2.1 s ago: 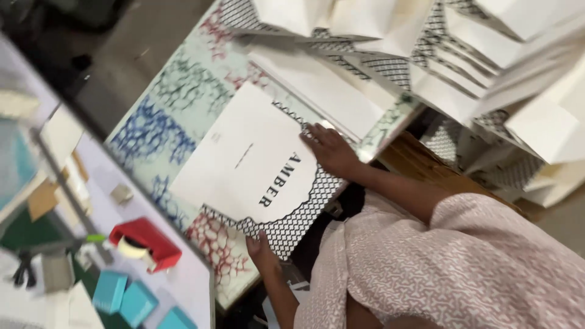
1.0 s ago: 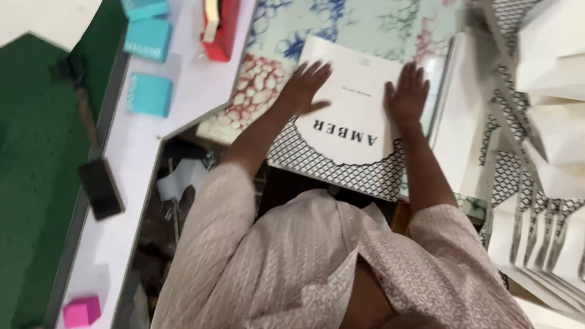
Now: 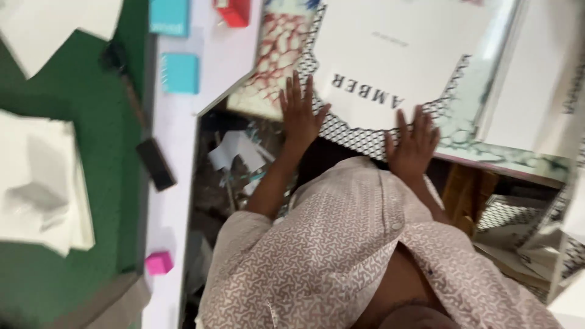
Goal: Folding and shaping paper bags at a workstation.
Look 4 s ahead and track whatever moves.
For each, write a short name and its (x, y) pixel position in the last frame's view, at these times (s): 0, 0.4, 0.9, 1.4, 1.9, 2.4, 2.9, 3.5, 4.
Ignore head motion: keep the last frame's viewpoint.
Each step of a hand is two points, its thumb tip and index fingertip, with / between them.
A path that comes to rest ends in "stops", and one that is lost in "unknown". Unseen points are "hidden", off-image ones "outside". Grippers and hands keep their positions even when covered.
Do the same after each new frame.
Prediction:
white AMBER paper bag with black lattice print: (384, 59) (393, 58) (411, 63) (348, 93) (348, 92) (347, 76) (362, 65) (353, 77) (353, 76)
left hand: (333, 106)/(312, 76) (306, 87)/(306, 81) (298, 0)/outside (353, 113)/(353, 48) (352, 113)/(357, 44) (337, 60)/(344, 53) (355, 48)/(355, 49) (372, 84)/(375, 74) (414, 150)/(411, 114)
right hand: (387, 134)/(402, 111) (445, 128)/(450, 125) (424, 151)/(426, 147) (409, 135)/(415, 123) (383, 112)/(397, 84) (311, 103)/(318, 86) (391, 120)/(418, 98) (392, 130)/(399, 114) (388, 136)/(393, 126)

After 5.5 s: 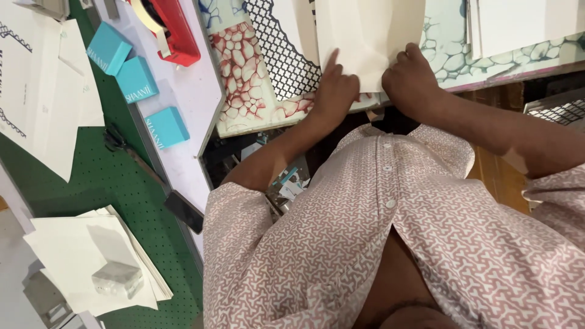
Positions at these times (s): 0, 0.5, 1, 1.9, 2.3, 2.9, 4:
white AMBER paper bag with black lattice print: (343, 38) (340, 38) (342, 34) (314, 6) (316, 6) (322, 67) (331, 76)
left hand: (359, 95)/(350, 97) (345, 80)/(347, 60) (345, 78)/(342, 13) (339, 95)/(315, 33) (328, 69)/(305, 29) outside (330, 6)/outside
right hand: (397, 86)/(403, 87) (393, 63)/(392, 47) unknown

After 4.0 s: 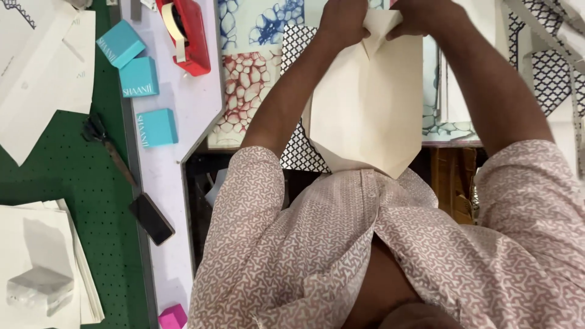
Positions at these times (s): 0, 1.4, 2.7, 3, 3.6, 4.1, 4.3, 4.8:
white AMBER paper bag with black lattice print: (352, 96) (350, 95) (350, 93) (359, 89) (349, 71) (349, 78) stops
left hand: (366, 34)/(361, 11) (383, 58)/(386, 21) (380, 63)/(382, 25) (368, 72)/(351, 34) (286, 30)/(283, 35) (310, 21)/(299, 3) (350, 36)/outside (351, 27)/outside
right hand: (388, 41)/(391, 17) (397, 41)/(410, 11) (388, 38)/(408, 6) (417, 66)/(443, 36) (374, 119)/(368, 90) (379, 91)/(388, 69) (379, 96)/(390, 68) (398, 85)/(430, 67)

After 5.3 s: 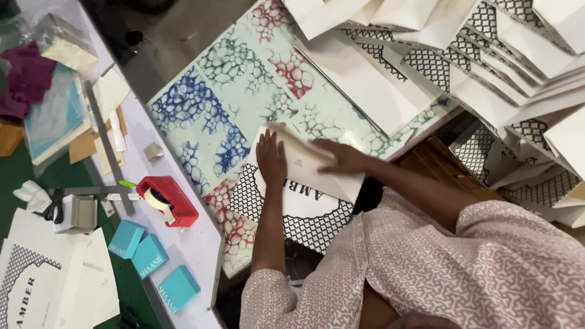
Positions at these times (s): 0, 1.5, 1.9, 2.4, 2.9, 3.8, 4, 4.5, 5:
white AMBER paper bag with black lattice print: (292, 187) (272, 179) (271, 164) (278, 158) (285, 153) hidden hidden hidden hidden
left hand: (280, 141)/(270, 129) (273, 130)/(252, 122) (305, 174)/(283, 164) (339, 177)/(305, 163) (352, 200)/(350, 203) (430, 238)/(440, 242) (436, 235)/(439, 241) (435, 242)/(449, 238) (397, 203)/(409, 205)
right hand: (319, 169)/(313, 140) (304, 170)/(295, 153) (305, 166)/(300, 141) (336, 138)/(330, 127) (353, 136)/(347, 123) unknown

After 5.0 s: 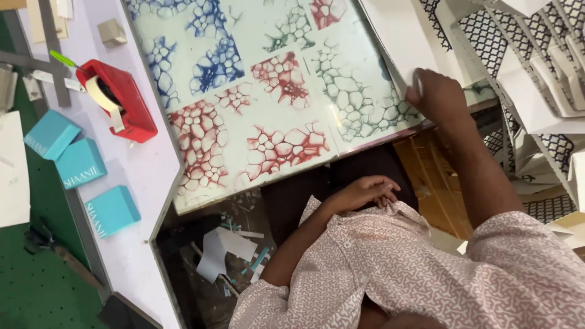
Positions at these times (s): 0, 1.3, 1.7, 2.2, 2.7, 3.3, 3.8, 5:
white AMBER paper bag with black lattice print: (420, 41) (393, 86) (389, 67) (306, 71) (313, 238) (284, 210) (252, 208) (383, 198)
left hand: (388, 184)/(397, 188) (286, 97)/(268, 80) (283, 53)/(271, 43) (214, 106)/(214, 109) (195, 218)/(185, 219) (273, 209)/(250, 203) (308, 276)/(278, 253) (311, 228)/(259, 194)
right hand: (409, 88)/(419, 72) (388, 103)/(395, 80) (371, 101)/(375, 84) (341, 116)/(358, 67) (326, 171)/(318, 115) (298, 163)/(313, 145) (317, 284)/(328, 235) (469, 154)/(455, 136)

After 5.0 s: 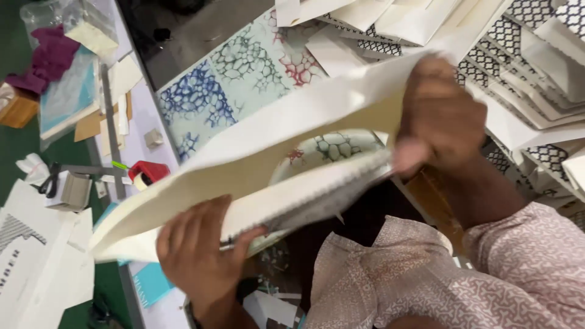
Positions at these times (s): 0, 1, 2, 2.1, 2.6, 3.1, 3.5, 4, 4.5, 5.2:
white AMBER paper bag with black lattice print: (283, 169) (258, 130) (304, 184) (288, 192) (268, 202) (267, 217) (271, 172) (257, 185) (299, 237) (276, 232)
left hand: (289, 233)/(248, 209) (329, 242)/(302, 220) (134, 255)/(157, 249) (107, 255)/(135, 249) (187, 274)/(193, 260) outside (200, 314)/(155, 289) (182, 282)/(162, 288) outside/(151, 328) (109, 323)/(143, 306)
right hand: (389, 155)/(391, 148) (339, 175)/(349, 163) (421, 132)/(408, 125) (423, 144)/(408, 136) (421, 99)/(381, 134) (393, 70)/(374, 95) (367, 76)/(342, 107) (372, 74)/(345, 74) (365, 116)/(383, 72) (370, 128)/(358, 132)

